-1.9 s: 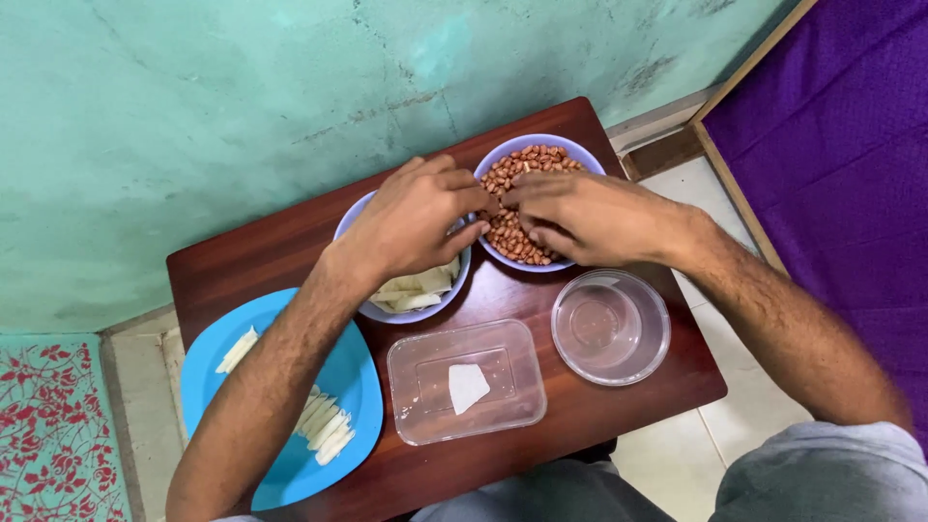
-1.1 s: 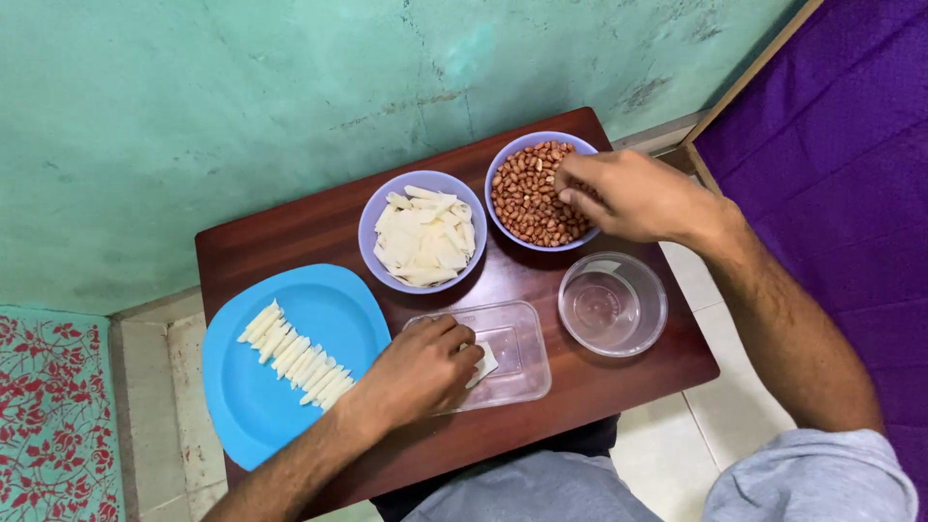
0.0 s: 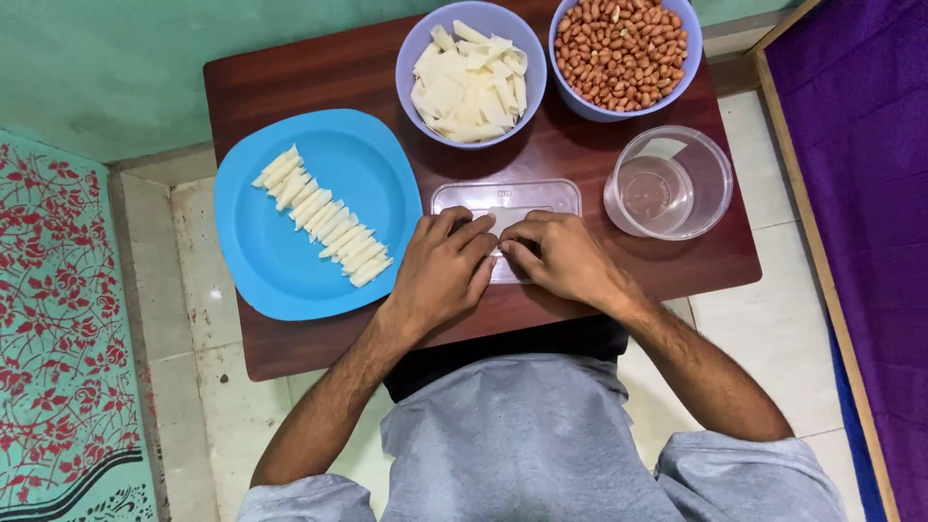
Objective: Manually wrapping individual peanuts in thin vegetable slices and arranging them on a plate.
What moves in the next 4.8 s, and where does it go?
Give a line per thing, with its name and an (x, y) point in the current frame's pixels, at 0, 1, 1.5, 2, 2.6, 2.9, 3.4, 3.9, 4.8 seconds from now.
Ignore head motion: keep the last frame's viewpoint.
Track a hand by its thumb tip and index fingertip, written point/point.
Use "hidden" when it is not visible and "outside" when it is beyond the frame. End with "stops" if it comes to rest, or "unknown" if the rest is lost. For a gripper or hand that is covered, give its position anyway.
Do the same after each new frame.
thin white vegetable slice: (505, 222) (500, 218) (500, 217) (501, 219) (490, 242) (491, 234) (493, 223) stops
left hand: (492, 255)/(495, 242) (498, 251)/(493, 240) (498, 249)/(494, 243) (494, 248)/(493, 245) (460, 237)/(491, 228) (479, 207)/(481, 212) (490, 244)/(486, 245) stops
right hand: (511, 247)/(503, 244) (516, 253)/(507, 242) (511, 251)/(506, 245) (513, 243)/(517, 239) (511, 239)/(522, 239) (508, 248)/(522, 248) (507, 250)/(512, 246) (503, 253)/(505, 249) (503, 252)/(503, 248)

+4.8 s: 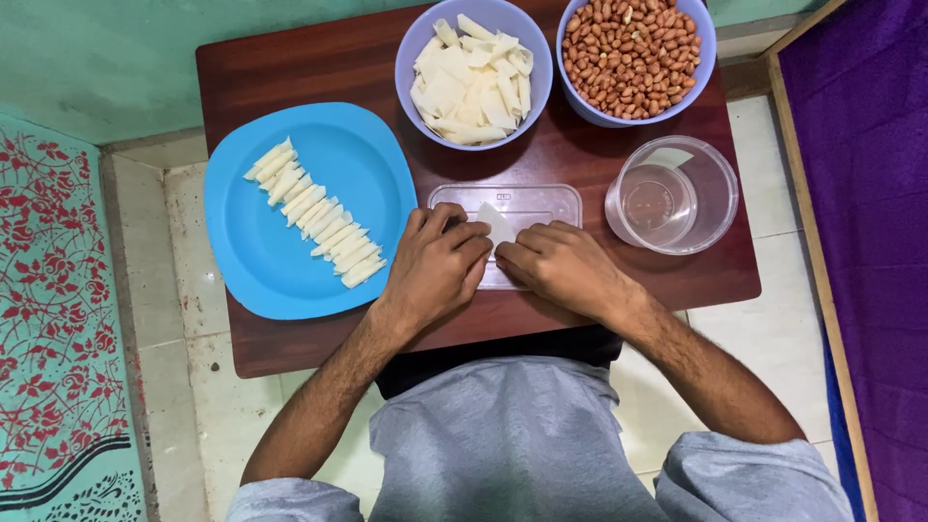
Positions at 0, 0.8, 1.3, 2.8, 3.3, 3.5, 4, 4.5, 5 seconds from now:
left hand: (486, 248)/(486, 247) (492, 248)/(490, 247) (491, 245)/(489, 245) (491, 244)/(492, 242) (493, 238)/(489, 241) (492, 234)/(487, 237) (491, 238)/(487, 236) (488, 236)/(487, 231) (490, 233)/(485, 228)
right hand: (506, 256)/(506, 251) (507, 247)/(507, 245) (510, 250)/(506, 246) (506, 240)/(502, 240) (503, 244)/(504, 238) (502, 238)/(507, 239) (500, 233)/(505, 234) (497, 231)/(503, 230) (506, 227)/(504, 228)

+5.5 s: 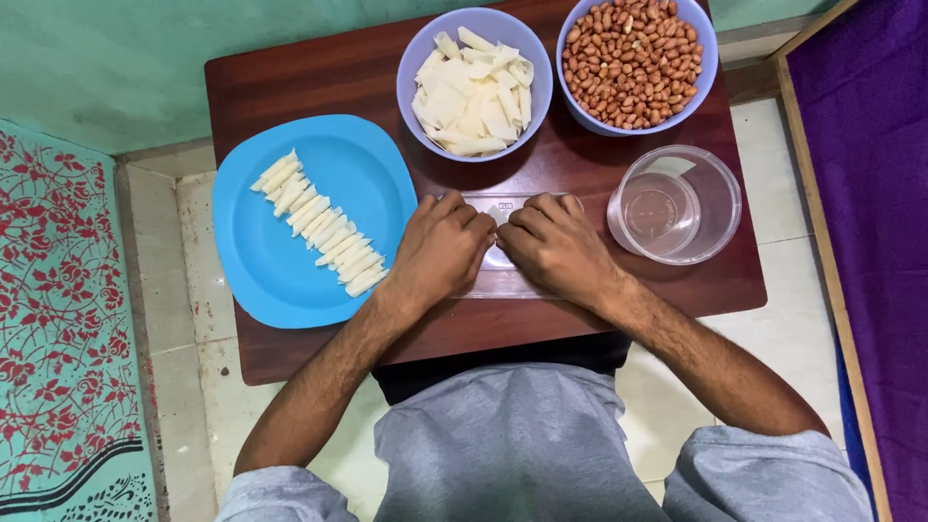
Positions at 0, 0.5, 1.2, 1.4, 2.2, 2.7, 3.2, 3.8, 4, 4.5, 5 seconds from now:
thin white vegetable slice: (494, 219) (492, 221) (497, 223) (497, 223) (500, 220) (503, 223) (514, 230) (558, 222) (566, 221) (568, 233) (555, 240)
left hand: (490, 236)/(484, 230) (485, 233)/(480, 232) (486, 221)/(480, 225) (492, 220)/(482, 221) (498, 216)/(489, 215) (499, 224)/(492, 216) (523, 240)/(526, 223) (572, 240)/(554, 184) (574, 235)/(550, 182) (562, 249)/(557, 194) (558, 255)/(544, 198)
right hand: (504, 232)/(507, 234) (503, 231)/(507, 234) (504, 225)/(504, 224) (507, 223)/(505, 221) (503, 217)/(512, 216) (521, 225)/(510, 218) (545, 234)/(539, 225) (587, 238)/(580, 227) (633, 224)/(676, 158) (624, 277)/(669, 190) (673, 220)/(670, 213)

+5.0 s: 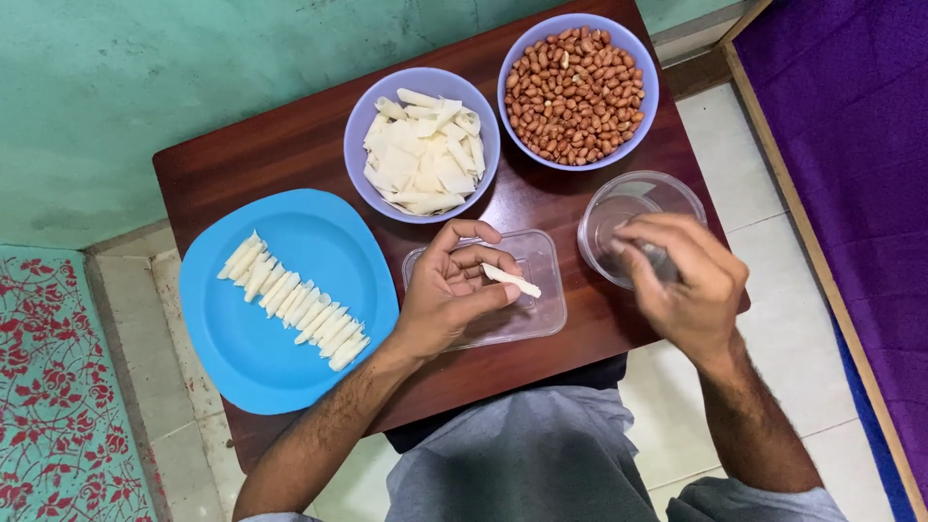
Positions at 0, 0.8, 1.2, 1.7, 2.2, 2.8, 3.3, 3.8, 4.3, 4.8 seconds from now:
thin white vegetable slice: (512, 280) (497, 298) (494, 296) (453, 272) (422, 261) (421, 259) (421, 270) (422, 262) (426, 263) (438, 260)
left hand: (517, 295)/(495, 239) (507, 318)/(492, 257) (500, 309)/(483, 256) (460, 271)/(443, 243) (429, 257)/(417, 245) (430, 267)/(404, 247) (433, 277)/(398, 246) (430, 269)/(406, 244) (423, 265)/(404, 259) (437, 267)/(420, 254)
right hand: (625, 241)/(620, 236) (537, 318)/(520, 319) (542, 330)/(516, 328) (480, 301)/(482, 250) (490, 242)/(486, 239) (441, 265)/(433, 249) (440, 269)/(430, 265) (445, 266)/(448, 238) (448, 253)/(447, 236) (436, 270)/(431, 243)

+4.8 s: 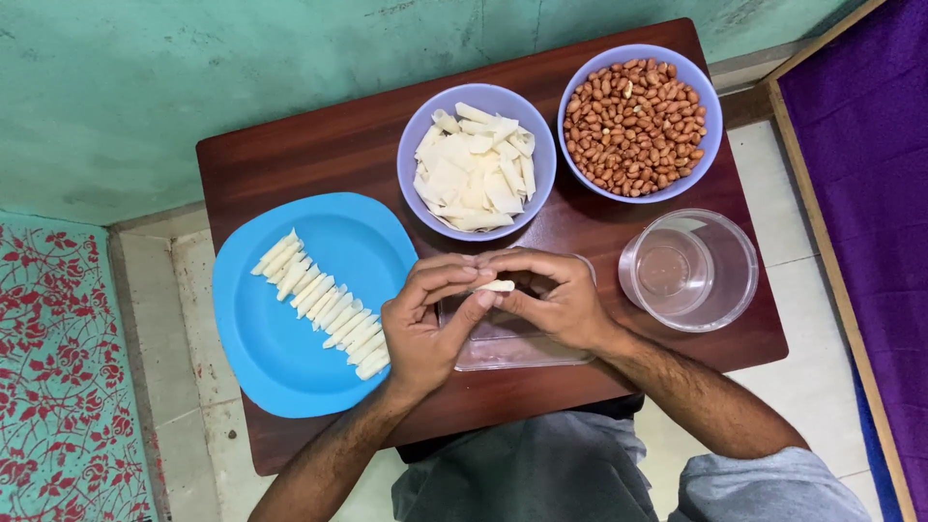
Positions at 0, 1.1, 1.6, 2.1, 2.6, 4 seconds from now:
right hand: (488, 295)/(485, 267) (500, 287)/(500, 269) (505, 282)/(505, 278) (506, 282)/(507, 277) (505, 282)/(503, 277) (516, 280)/(518, 274)

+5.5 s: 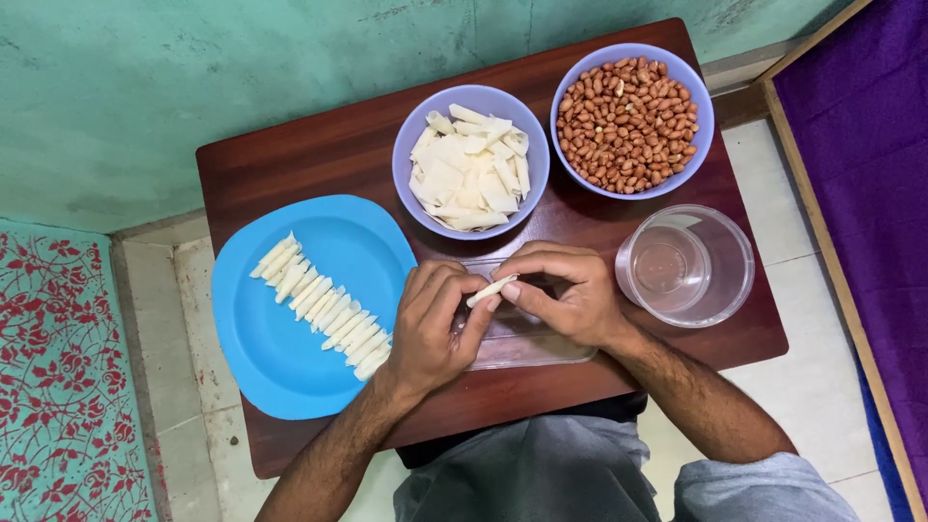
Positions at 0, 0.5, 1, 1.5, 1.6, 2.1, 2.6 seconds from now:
thin white vegetable slice: (492, 290) (492, 296) (495, 294) (507, 278) stops
right hand: (507, 290)/(498, 281) (521, 278)/(501, 283) (503, 304)/(495, 282) (523, 280)/(512, 267) (520, 281)/(511, 266) (510, 292)/(507, 270) (508, 290)/(506, 271)

